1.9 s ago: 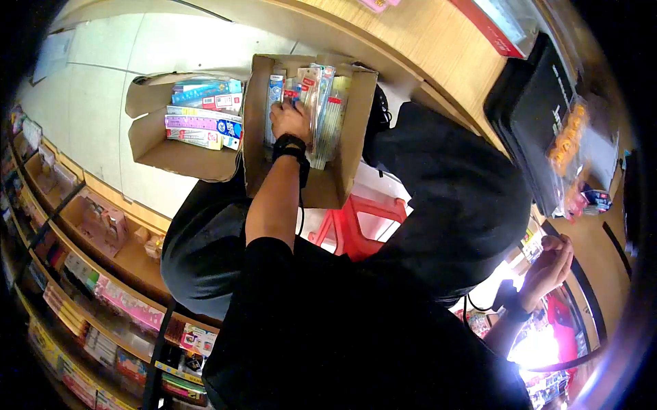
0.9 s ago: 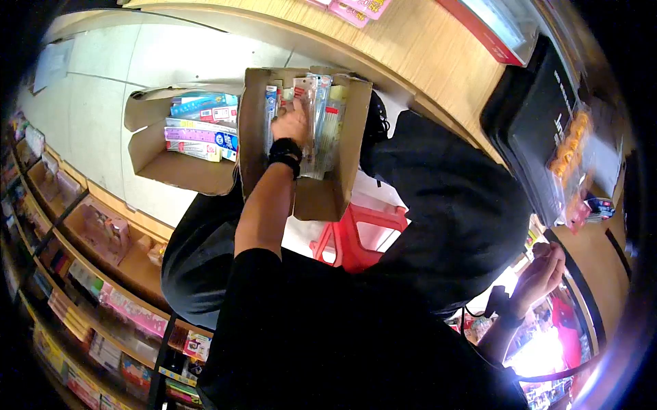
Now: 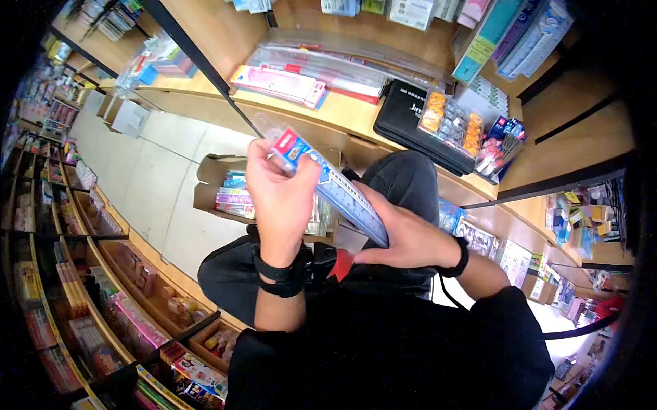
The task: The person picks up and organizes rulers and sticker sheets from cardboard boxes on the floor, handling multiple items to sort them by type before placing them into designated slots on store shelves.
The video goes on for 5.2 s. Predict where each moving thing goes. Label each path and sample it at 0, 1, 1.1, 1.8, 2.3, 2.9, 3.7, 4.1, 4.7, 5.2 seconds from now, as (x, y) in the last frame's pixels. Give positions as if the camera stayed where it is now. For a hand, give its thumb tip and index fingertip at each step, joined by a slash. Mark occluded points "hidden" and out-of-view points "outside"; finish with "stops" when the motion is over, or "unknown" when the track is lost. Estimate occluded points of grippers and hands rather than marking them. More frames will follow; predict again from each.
bunch of blue packaged rulers: (334, 187) (426, 194) (429, 189) (424, 195) (380, 195) (393, 193) (407, 193) (404, 193) (410, 195) (409, 184)
clear packaged ruler with red header: hidden (414, 214) (415, 208) (318, 208) hidden hidden hidden hidden hidden hidden
left hand: (312, 153)/(293, 141) (436, 208)/(428, 178) (424, 198)/(413, 179) (308, 190)/(298, 191) (377, 172)/(398, 156) (416, 197)/(422, 180) (396, 170)/(427, 159) (398, 172)/(416, 156) (415, 177)/(420, 164) (397, 175)/(417, 162)
right hand: (366, 246)/(360, 185) (437, 245)/(412, 246) (430, 236)/(412, 234) (417, 220)/(411, 219) (406, 222)/(384, 231) (476, 204)/(452, 211) (426, 245)/(439, 203) (416, 249)/(431, 218) (414, 245)/(420, 214) (423, 227)/(431, 199)

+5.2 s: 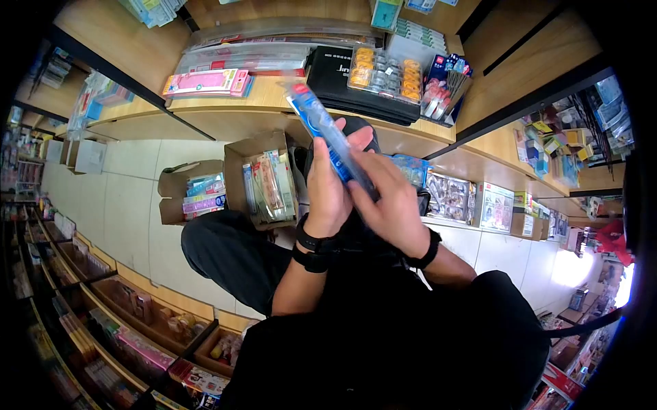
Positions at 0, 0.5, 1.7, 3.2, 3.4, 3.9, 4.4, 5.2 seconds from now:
bunch of blue packaged rulers: (332, 141) (338, 150) (370, 102) outside outside outside outside outside
left hand: (313, 136)/(339, 118) (363, 163)/(365, 147) (382, 128)/(377, 122) outside/(468, 5) outside/(471, 3) outside outside (240, 72)/(244, 73)
right hand: (359, 183)/(358, 151) (396, 107)/(389, 79) (399, 67)/(379, 41) unknown

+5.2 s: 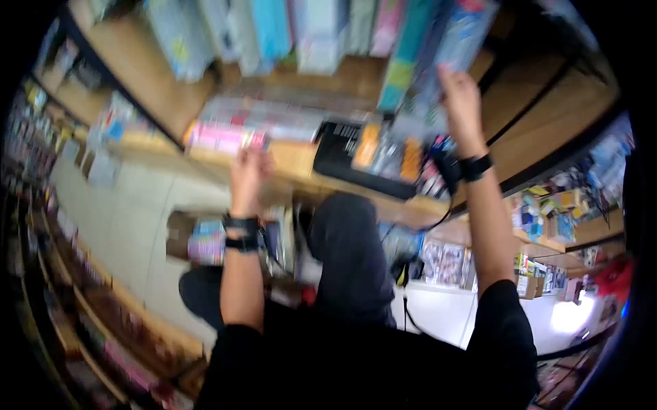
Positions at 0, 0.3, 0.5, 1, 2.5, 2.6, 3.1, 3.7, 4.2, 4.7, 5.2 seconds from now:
bunch of blue packaged rulers: (459, 46) (441, 72) (441, 72) (441, 72) (441, 72) (441, 72) (441, 72) hidden hidden hidden hidden
blue packaged ruler with white header: (253, 237) (253, 237) (253, 237) (255, 233) (268, 213) (283, 207) (446, 132) (455, 72) (452, 71) (446, 57) (450, 35)
left hand: (256, 146)/(260, 146) (217, 213)/(220, 216) (258, 242)/(249, 244) (269, 247)/(253, 245) (277, 226)/(273, 223) (292, 224)/(291, 218) (449, 162)/(446, 159) (480, 91)/(476, 92) (478, 91)/(474, 90) (461, 75)/(460, 80) (416, 81)/(401, 76)
right hand: (440, 66)/(437, 74) (436, 100)/(428, 98) (425, 161)/(418, 158) (407, 190)/(403, 189) (377, 188)/(372, 183) (366, 176)/(361, 162) (503, 38)/(496, 26) (507, 2)/outside (503, 1)/outside (490, 11)/(503, 2) (453, 39)/(501, 21)

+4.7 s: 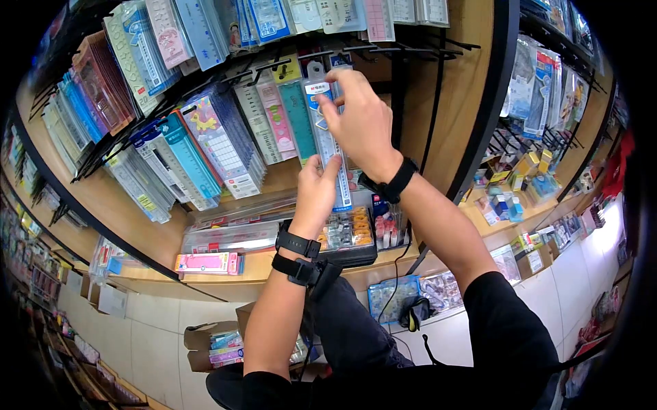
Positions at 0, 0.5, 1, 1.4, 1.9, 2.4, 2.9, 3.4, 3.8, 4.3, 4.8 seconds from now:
blue packaged ruler with white header: (328, 141) (325, 120) (329, 118) (332, 111) (329, 102) (325, 97) (327, 115) (327, 115) (327, 115) hidden hidden
left hand: (339, 155)/(344, 156) (317, 173)/(307, 173) (274, 240)/(269, 237) (257, 272)/(255, 269) (250, 282)/(252, 281) (238, 293)/(241, 292) (243, 297)/(244, 297) (238, 306)/(240, 306) (212, 322)/(216, 324) (275, 347)/(275, 350) (282, 342)/(269, 344)
right hand: (327, 90)/(333, 72) (316, 133)/(345, 87) (309, 126)/(330, 86) (307, 120)/(317, 83) (309, 111)/(314, 68) (307, 116)/(317, 77) (295, 111)/(306, 80) (294, 97)/(308, 71) (292, 152)/(303, 120) (250, 290)/(252, 296) (254, 288)/(250, 284)

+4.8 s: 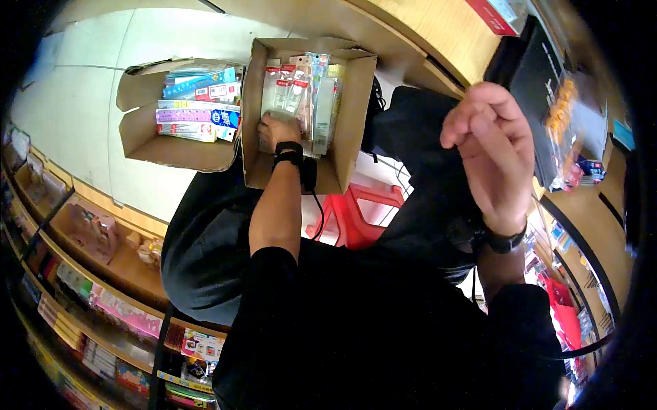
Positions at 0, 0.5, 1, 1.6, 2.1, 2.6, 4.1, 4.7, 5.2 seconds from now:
clear packaged rulers with red headers: (291, 108) (298, 105) (362, 157) (402, 132) (407, 124) (403, 135) (403, 113) stops
left hand: (292, 117)/(268, 110) (301, 112)/(289, 111) (381, 159)/(380, 127) (288, 103)/(267, 103) (288, 114)/(269, 110) (384, 142)/(378, 137) (290, 103)/(269, 92) stops
right hand: (480, 116)/(464, 83) (454, 114)/(440, 99) (381, 144)/(376, 120) (393, 124)/(379, 119) (393, 130)/(384, 108) (382, 128)/(376, 108) (382, 143)/(370, 130) stops

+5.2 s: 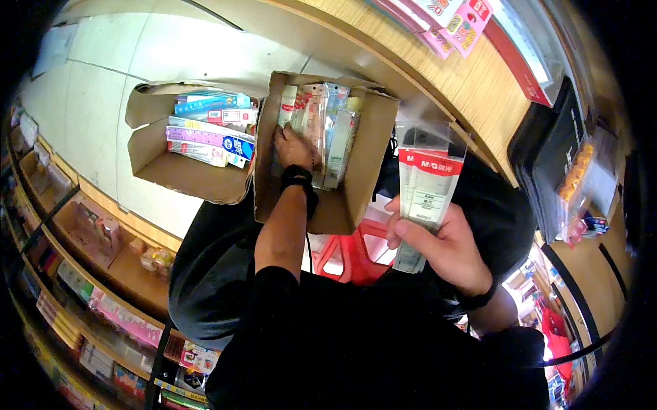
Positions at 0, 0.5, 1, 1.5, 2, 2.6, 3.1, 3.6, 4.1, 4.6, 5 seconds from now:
clear packaged rulers with red headers: (423, 200) (423, 201) (427, 202) (421, 219) (414, 261) (393, 254) (401, 245) (404, 249) (376, 298) (254, 325) (276, 324)
stack of clear packaged rulers: hidden (308, 130) (298, 127) (311, 198) (343, 294) (365, 249) (359, 263) hidden hidden hidden hidden
left hand: (300, 132)/(286, 121) (314, 136)/(303, 123) (311, 138)/(291, 128) (322, 183)/(320, 153) (352, 293)/(353, 240) (384, 252)/(380, 224) (378, 270)/(384, 233) (408, 264)/(391, 210) (400, 305)/(245, 272) (173, 346)/(142, 313) (255, 341)/(224, 304)
right hand: (397, 224)/(388, 206) (396, 227)/(385, 211) (401, 221)/(392, 204) (401, 221)/(393, 187) (401, 272)/(382, 245) (380, 268)/(358, 229) (389, 242)/(371, 216) (403, 267)/(382, 231) (366, 301)/(354, 279) (457, 243)/(396, 237) (344, 318)/(327, 277)

